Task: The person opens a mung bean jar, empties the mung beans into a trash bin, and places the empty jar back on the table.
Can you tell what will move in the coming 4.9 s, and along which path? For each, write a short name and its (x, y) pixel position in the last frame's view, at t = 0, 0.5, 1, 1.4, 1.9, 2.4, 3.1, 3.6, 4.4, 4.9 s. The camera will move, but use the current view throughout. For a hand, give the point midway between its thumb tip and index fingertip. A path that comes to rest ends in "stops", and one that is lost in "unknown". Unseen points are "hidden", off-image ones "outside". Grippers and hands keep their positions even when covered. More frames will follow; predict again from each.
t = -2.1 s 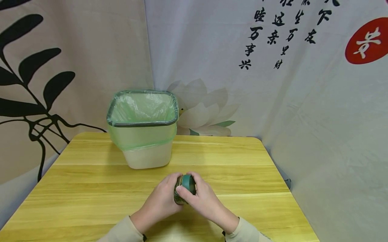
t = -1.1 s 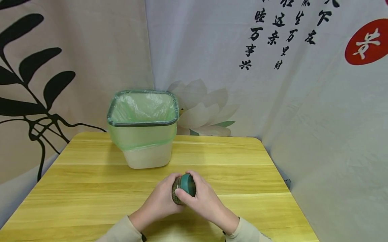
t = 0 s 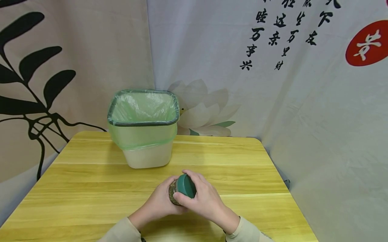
glass jar of mung beans: (175, 193) (175, 194) (176, 194) (176, 193) (176, 192) (175, 192) (167, 193) (164, 193) (160, 192) (159, 193)
dark green jar lid: (186, 187) (187, 187) (187, 187) (189, 184) (198, 175) (210, 168) (238, 161) (246, 162) (250, 162) (250, 163)
left hand: (184, 193) (184, 193) (185, 193) (183, 192) (180, 192) (178, 192) (171, 193) (168, 192) (165, 192) (164, 192)
right hand: (175, 181) (176, 182) (175, 181) (177, 178) (187, 169) (200, 164) (229, 155) (239, 155) (246, 155) (244, 156)

